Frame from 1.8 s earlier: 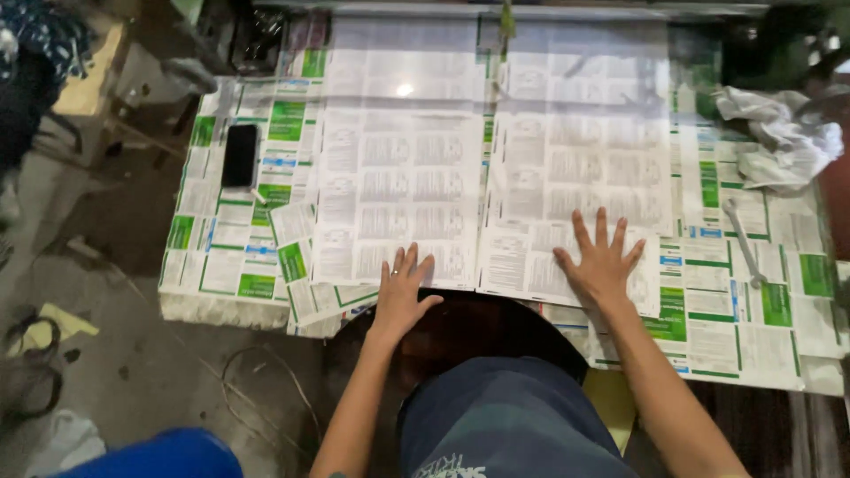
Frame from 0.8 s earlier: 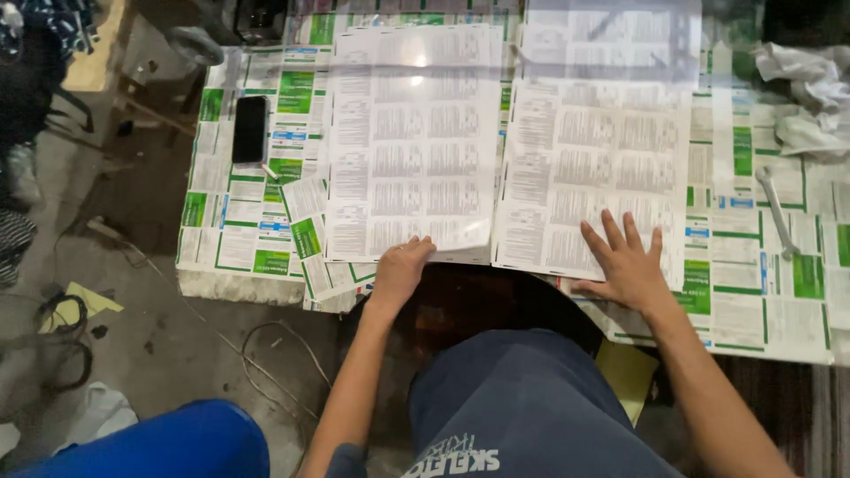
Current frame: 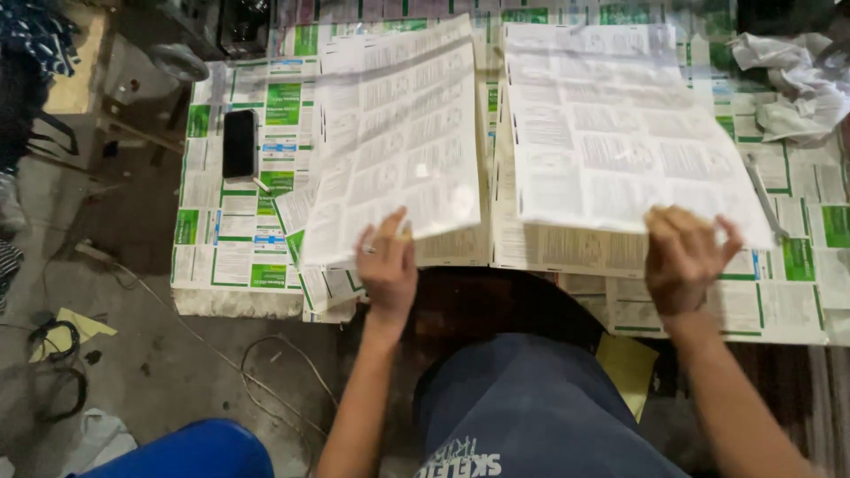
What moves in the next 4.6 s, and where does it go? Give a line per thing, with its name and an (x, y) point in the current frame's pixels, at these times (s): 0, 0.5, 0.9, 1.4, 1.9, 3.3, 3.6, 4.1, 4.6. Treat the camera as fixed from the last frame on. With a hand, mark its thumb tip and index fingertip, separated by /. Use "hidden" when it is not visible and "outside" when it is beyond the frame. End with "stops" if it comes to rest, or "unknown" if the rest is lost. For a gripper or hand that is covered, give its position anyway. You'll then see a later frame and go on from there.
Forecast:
white printed sheet: (398, 139) (390, 131) (402, 90) (404, 58) (408, 32) hidden hidden hidden hidden
white printed sheet: (614, 130) (602, 123) (600, 123) (600, 123) (594, 95) (586, 16) hidden hidden hidden
white printed sheet: hidden hidden hidden (410, 166) (410, 166) (407, 145) (407, 145) (397, 144) (402, 136)
white printed sheet: hidden hidden hidden hidden hidden (582, 162) (588, 147) (625, 132) (589, 132)
left hand: (408, 235)/(408, 236) (424, 247)/(427, 223) (426, 207)/(432, 186) (423, 162)/(431, 138) (446, 224)/(442, 191) (433, 260)/(430, 255) (432, 262)/(431, 256) (414, 227)/(413, 229) (422, 248)/(422, 232)
right hand: (647, 224)/(644, 220) (610, 259)/(597, 239) (591, 269)/(594, 241) (576, 282)/(598, 240) (567, 256)/(592, 213) (578, 271)/(568, 250) (586, 265)/(590, 261) (625, 227)/(626, 224) (589, 263)/(589, 242)

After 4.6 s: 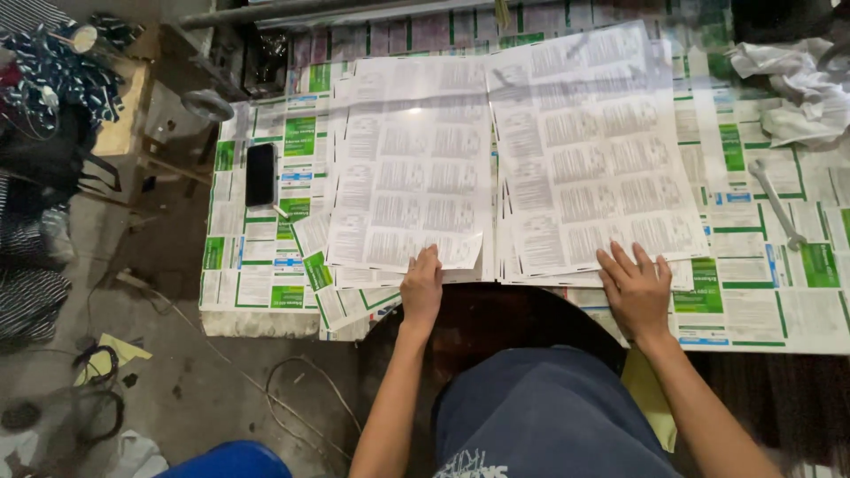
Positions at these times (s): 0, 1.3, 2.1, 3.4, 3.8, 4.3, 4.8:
white printed sheet: (412, 159) (406, 82) (405, 47) hidden hidden hidden hidden
white printed sheet: (594, 146) (607, 130) (600, 83) hidden hidden hidden hidden
white printed sheet: hidden (414, 187) (414, 187) (408, 172) (403, 151) (406, 116) (408, 93)
white printed sheet: hidden hidden (598, 208) (606, 146) stops
left hand: (436, 265)/(436, 249) (455, 217)/(446, 191) (453, 292)/(451, 264) (448, 279)/(450, 267) (444, 253)/(443, 235) (440, 217)/(440, 201) (443, 196)/(439, 174)
right hand: (603, 274)/(601, 252) (581, 282)/(601, 239) (577, 219)/(600, 174) (613, 270)/(610, 253) (604, 275)/(606, 250) (595, 287)/(606, 256) (592, 288)/(607, 251)

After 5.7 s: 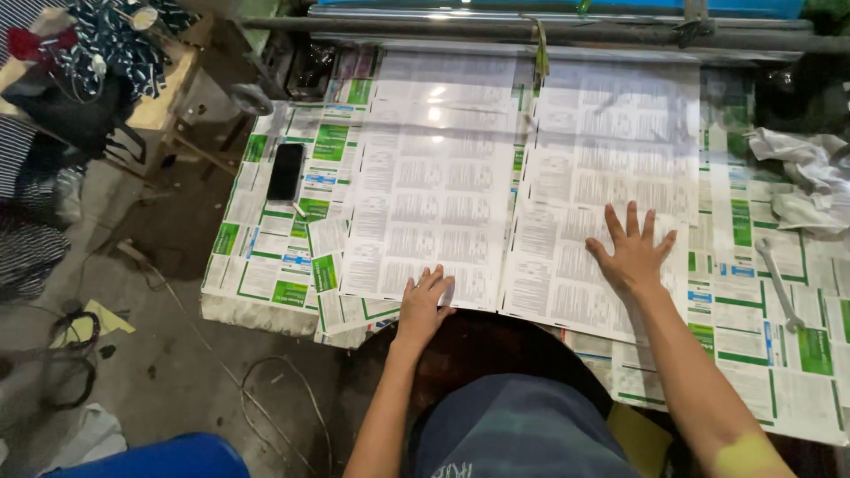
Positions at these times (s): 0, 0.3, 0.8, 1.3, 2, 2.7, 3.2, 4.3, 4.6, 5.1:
white printed sheet: (616, 130) (617, 105) (619, 70) hidden hidden hidden hidden hidden hidden hidden
white printed sheet: (432, 197) (432, 184) (434, 187) (419, 194) (436, 144) (448, 114) (438, 91) hidden hidden hidden
white printed sheet: (598, 252) (598, 252) (603, 198) (622, 195) (615, 199) (622, 202) (614, 185) (623, 102) (624, 79) (624, 79)
white printed sheet: hidden hidden hidden hidden hidden (430, 216) (430, 216) (434, 186) (434, 190) (431, 183)
white printed sheet: hidden hidden hidden hidden hidden hidden hidden (602, 231) (602, 231) (618, 200)
left hand: (450, 311)/(450, 278) (450, 297)/(452, 279) (445, 288)/(451, 277) (444, 298)/(453, 278) (451, 247)/(459, 233) (455, 215)/(465, 189) (457, 316)/(453, 280) (442, 293)/(447, 286) (440, 294)/(445, 287) (421, 285)/(434, 261)
right hand: (587, 245)/(608, 209) (576, 298)/(594, 249) (612, 314)/(604, 300) (637, 304)/(633, 294) (613, 320)/(613, 298) (609, 328)/(617, 301) (584, 326)/(609, 288) (567, 330)/(587, 271) (581, 333)/(576, 290) (627, 299)/(630, 291)

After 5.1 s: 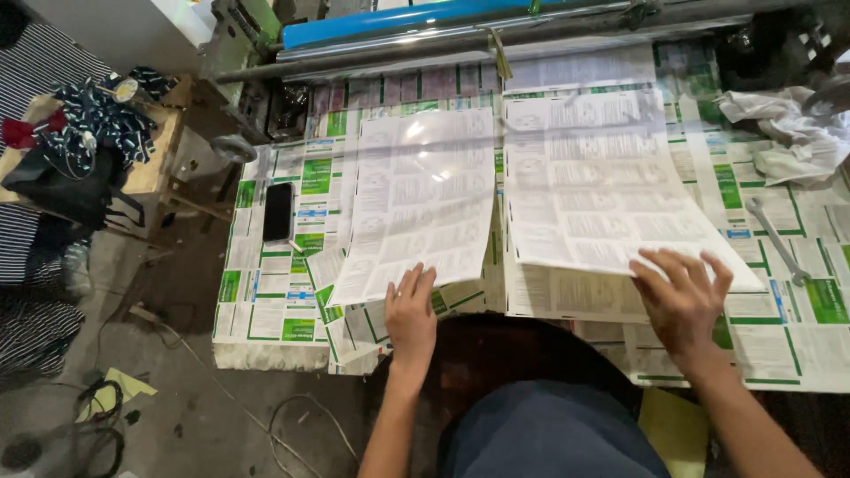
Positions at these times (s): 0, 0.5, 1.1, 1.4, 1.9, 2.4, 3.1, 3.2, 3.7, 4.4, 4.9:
white printed sheet: (420, 199) (417, 188) (414, 153) (414, 145) (414, 105) (414, 105) hidden hidden hidden hidden hidden
white printed sheet: (600, 186) (592, 185) (590, 188) (590, 188) (593, 158) (574, 132) (569, 110) (569, 110) hidden hidden hidden
bunch of white printed sheets: hidden hidden hidden hidden hidden (579, 237) (579, 214) (577, 211) (577, 204) (562, 210) (431, 230)
left hand: (427, 300)/(435, 274) (438, 299)/(443, 276) (436, 246)/(440, 227) (438, 224)/(440, 206) (483, 287)/(471, 270) (511, 305)/(481, 284) (505, 299)/(493, 289) (506, 298)/(494, 289) (503, 294)/(491, 289) (470, 295)/(468, 288) (355, 328)/(352, 319)
right hand: (627, 279)/(628, 270) (616, 307)/(610, 289) (611, 310)/(608, 288) (614, 313)/(611, 290) (587, 301)/(603, 262) (567, 243)/(583, 206) (649, 263)/(678, 258) (651, 260)/(678, 256) (654, 257)/(678, 261) (633, 268)/(648, 259) (496, 275)/(509, 267)

